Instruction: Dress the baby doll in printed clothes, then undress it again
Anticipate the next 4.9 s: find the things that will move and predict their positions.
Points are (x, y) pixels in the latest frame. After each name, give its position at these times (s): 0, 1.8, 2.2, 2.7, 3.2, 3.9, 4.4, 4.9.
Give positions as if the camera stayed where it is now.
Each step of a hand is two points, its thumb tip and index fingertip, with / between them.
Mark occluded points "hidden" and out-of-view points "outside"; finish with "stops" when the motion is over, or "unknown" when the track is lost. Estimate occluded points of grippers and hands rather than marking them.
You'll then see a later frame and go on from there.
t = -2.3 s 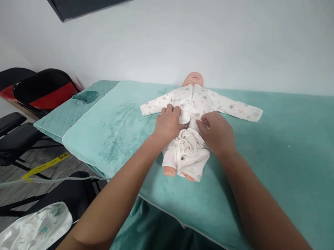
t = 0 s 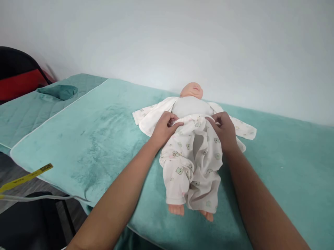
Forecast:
white printed baby pants: (191, 161) (191, 160) (194, 159) (203, 158) (196, 159) (191, 157) (192, 157) (193, 155)
left hand: (182, 124)/(177, 124) (170, 128)/(174, 126) (174, 124)/(175, 120) (180, 118)/(176, 115) (176, 107)/(176, 112) (179, 105)/(175, 108) (178, 101)/(176, 102) (182, 102)/(180, 106)
right hand: (207, 119)/(212, 122) (214, 133)/(208, 128) (211, 125)/(209, 122) (213, 121)/(217, 118) (210, 118)/(211, 118) (211, 115)/(209, 117) (207, 109)/(213, 115) (207, 108)/(207, 111)

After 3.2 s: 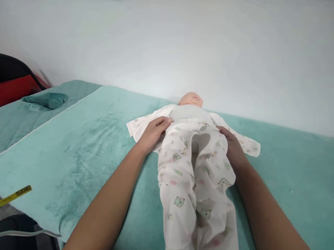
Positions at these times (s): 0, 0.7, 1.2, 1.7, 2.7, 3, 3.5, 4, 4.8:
white printed baby pants: (195, 181) (191, 178) (191, 176) (193, 173) (191, 175) (191, 175) (194, 178) (196, 178) (203, 179)
left hand: (173, 122)/(173, 128) (176, 120)/(171, 123) (175, 113)/(172, 115) (179, 114)/(178, 118) (168, 123)/(171, 123) (169, 134)/(172, 129) (174, 134)/(174, 133) (177, 137)/(178, 131) (178, 136)/(173, 133)
right hand: (210, 135)/(212, 134) (211, 131)/(209, 133) (207, 122)/(213, 129) (206, 122)/(206, 124) (210, 126)/(210, 120) (211, 139)/(207, 136) (207, 138)/(203, 135) (210, 137)/(205, 134) (209, 134)/(203, 131)

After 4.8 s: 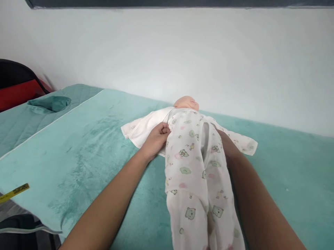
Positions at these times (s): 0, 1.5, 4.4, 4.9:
white printed baby pants: (198, 177) (189, 173) (187, 168) (178, 167)
right hand: (204, 134)/(199, 132) (202, 140)/(198, 138) (196, 135)/(193, 130) (193, 135)/(190, 132)

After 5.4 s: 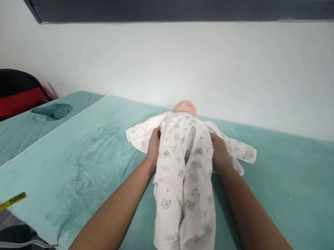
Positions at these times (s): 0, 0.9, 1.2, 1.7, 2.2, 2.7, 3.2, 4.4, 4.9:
white printed baby shirt: (146, 131) (146, 131) (146, 131) (146, 131) (146, 131) (146, 131) (146, 131) (214, 165) (191, 140)
white printed baby pants: (184, 179) (181, 172) (182, 169) (185, 174) (176, 191) (173, 216) stops
left hand: (168, 136)/(167, 130) (168, 126)/(169, 126) (169, 122)/(169, 123) (169, 118)/(168, 120) (162, 158)/(166, 152) (164, 173)/(172, 161) (163, 173)/(172, 159) (142, 145)/(134, 139) (141, 146)/(140, 139)
right hand: (201, 141)/(198, 140) (196, 125)/(199, 129) (198, 123)/(201, 126) (199, 122)/(200, 126) (205, 145)/(202, 136) (191, 180)/(185, 171) (187, 184)/(186, 176) (229, 174)/(235, 168) (185, 161)/(191, 159)

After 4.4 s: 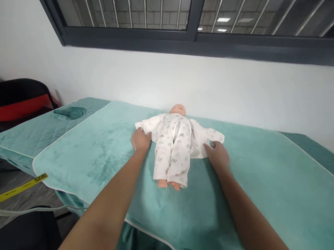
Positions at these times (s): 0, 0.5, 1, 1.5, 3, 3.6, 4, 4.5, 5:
white printed baby shirt: (194, 135) (180, 122) (176, 125) (175, 125) (174, 129) stops
left hand: (148, 133)/(141, 129) (148, 134)/(146, 130) (148, 130)/(146, 128) (147, 126)/(143, 125) (175, 112)/(178, 112) (176, 112)/(177, 115) (175, 113)/(178, 115) (176, 111)/(177, 112) (178, 110)/(178, 111)
right hand: (206, 147)/(211, 145) (178, 131)/(181, 132) (182, 123)/(183, 129) (180, 125)/(181, 118) (182, 115)/(182, 120) (180, 111)/(179, 115) (178, 113)/(179, 118) (184, 111)/(182, 113) (181, 110)/(180, 111)

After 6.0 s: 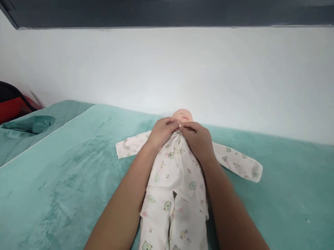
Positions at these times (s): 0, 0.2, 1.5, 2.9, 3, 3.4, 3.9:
left hand: (182, 123)/(181, 127) (182, 126)/(182, 125) (181, 128)/(184, 126) (179, 140)/(181, 140) (180, 140)/(181, 141) (179, 136)/(180, 139) (178, 137)/(179, 139)
right hand: (183, 129)/(179, 128) (181, 130)/(178, 130) (184, 132)/(186, 130) (184, 144)/(194, 148) (184, 143)/(191, 148) (184, 141)/(187, 147) (183, 139)/(186, 147)

